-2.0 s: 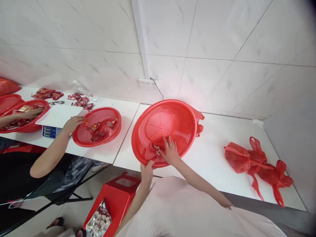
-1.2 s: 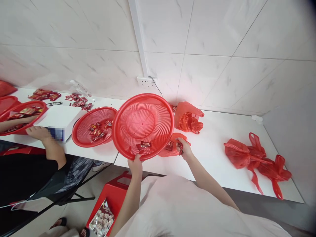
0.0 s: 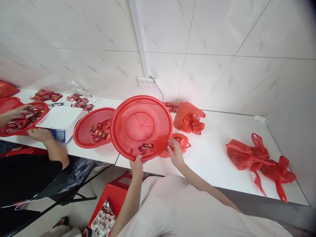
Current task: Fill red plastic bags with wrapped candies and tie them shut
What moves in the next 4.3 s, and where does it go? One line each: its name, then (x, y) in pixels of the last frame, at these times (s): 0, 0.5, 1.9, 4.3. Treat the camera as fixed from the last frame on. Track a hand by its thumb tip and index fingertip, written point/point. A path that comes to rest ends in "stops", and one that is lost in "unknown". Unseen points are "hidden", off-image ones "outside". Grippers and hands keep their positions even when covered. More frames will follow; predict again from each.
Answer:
red plastic mesh basket: (141, 128) (162, 130) (139, 128) (123, 140)
red plastic mesh basket: (96, 128) (96, 128) (96, 128) (83, 116)
handful of wrapped candies: (146, 147) (160, 155) (173, 143) hidden
left hand: (142, 155)/(139, 151) (156, 155)/(155, 151) (139, 150)/(136, 148) (83, 145)/(87, 142)
right hand: (168, 146)/(167, 140) (158, 157)/(155, 152) (175, 143)/(176, 139) (136, 140)/(135, 139)

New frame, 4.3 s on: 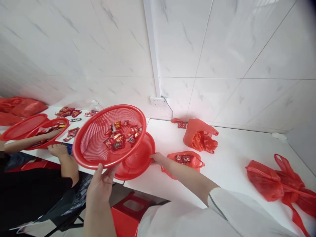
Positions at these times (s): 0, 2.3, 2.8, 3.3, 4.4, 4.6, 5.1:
red plastic mesh basket: (135, 157) (112, 149) stops
red plastic mesh basket: (110, 137) (160, 133) stops
red plastic bag: (184, 163) (184, 163) (184, 163) (184, 163) (207, 180) (210, 183) (202, 167)

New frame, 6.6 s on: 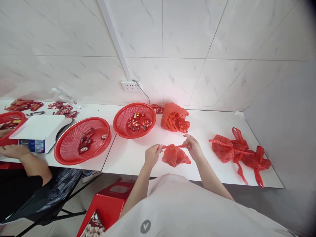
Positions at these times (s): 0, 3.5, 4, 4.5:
red plastic bag: (175, 155) (222, 135) stops
red plastic bag: hidden hidden (187, 129) (180, 138)
left hand: (161, 146)/(162, 152) (137, 137)/(139, 139) (138, 138)/(146, 141) (169, 156)/(168, 149)
right hand: (188, 136)/(186, 136) (190, 131)/(190, 131) (190, 133)/(189, 134) (184, 142)/(184, 141)

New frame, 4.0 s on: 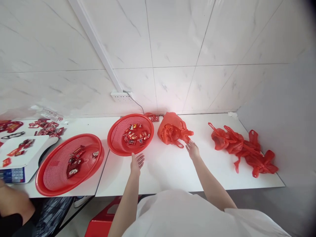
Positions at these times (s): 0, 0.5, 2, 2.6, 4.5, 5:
red plastic bag: (185, 136) (180, 150) (161, 186) (165, 177) hidden (167, 168)
red bag stuffed with spare bags: (172, 128) (175, 134) (178, 143) stops
left hand: (135, 152)/(143, 154) (170, 169)/(168, 161) (162, 169)/(161, 168) (152, 171)/(152, 171) unknown
right hand: (188, 141)/(187, 141) (183, 151)/(183, 150) (160, 166)/(159, 158) (183, 155)/(184, 156) unknown

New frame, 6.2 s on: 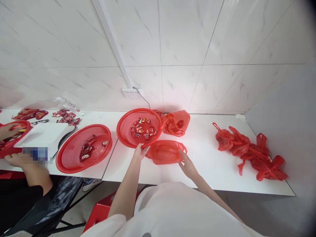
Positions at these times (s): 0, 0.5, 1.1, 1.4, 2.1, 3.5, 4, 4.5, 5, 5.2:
red plastic mesh basket: (139, 128) (142, 128) (160, 131) (147, 133) (121, 137) (156, 139) (138, 140) (137, 141) (160, 139) (156, 138)
handful of wrapped candies: hidden hidden (160, 146) (166, 150) (167, 155) hidden hidden hidden hidden hidden
handful of wrapped candies: hidden hidden hidden hidden hidden (167, 148) (178, 156) (170, 152) hidden hidden
handful of wrapped candies: hidden hidden hidden hidden hidden hidden hidden hidden (163, 149) (170, 144)
left hand: (145, 144)/(144, 141) (147, 155)/(144, 149) (158, 161)/(154, 153) (150, 160)/(145, 153) (132, 164)/(125, 157) (153, 166)/(151, 160) (139, 166)/(135, 160) (138, 167)/(135, 162) (154, 167)/(150, 158) (152, 166)/(149, 158)
right hand: (180, 161)/(179, 150) (183, 152)/(185, 140) (158, 152)/(158, 145) (165, 146)/(161, 143) (165, 153)/(165, 151) (162, 149)/(162, 147) (177, 146)/(176, 151) (172, 148)/(171, 147) (161, 152)/(160, 144) (163, 146)/(164, 142)

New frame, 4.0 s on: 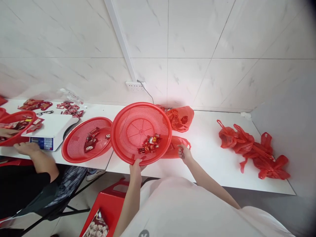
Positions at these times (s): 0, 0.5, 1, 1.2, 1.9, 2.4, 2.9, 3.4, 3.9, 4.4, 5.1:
red plastic mesh basket: (141, 134) (140, 134) (163, 133) (159, 132) (136, 132) (129, 134) (133, 133) (139, 133) (154, 133) (162, 135) (133, 131)
handful of wrapped candies: (181, 151) (173, 146) hidden hidden hidden hidden hidden hidden hidden hidden hidden
handful of wrapped candies: hidden hidden (166, 143) (173, 139) (179, 141) (182, 150) hidden hidden hidden hidden hidden
handful of wrapped candies: hidden hidden hidden hidden hidden hidden hidden hidden (157, 150) (161, 149) (178, 148)
left hand: (142, 159)/(138, 153) (141, 160)/(138, 155) (157, 160)/(152, 151) (155, 160)/(151, 151) (137, 159)/(135, 153) (133, 160)/(130, 153) (136, 159)/(133, 154) (140, 159)/(138, 156) (153, 162)/(148, 152) (156, 162)/(149, 153) (138, 159)/(131, 151)
right hand: (180, 141)/(178, 146) (174, 143)/(174, 142) (164, 146)/(163, 138) (167, 140)/(167, 136) (174, 141)/(173, 139) (181, 144)/(180, 145) unknown

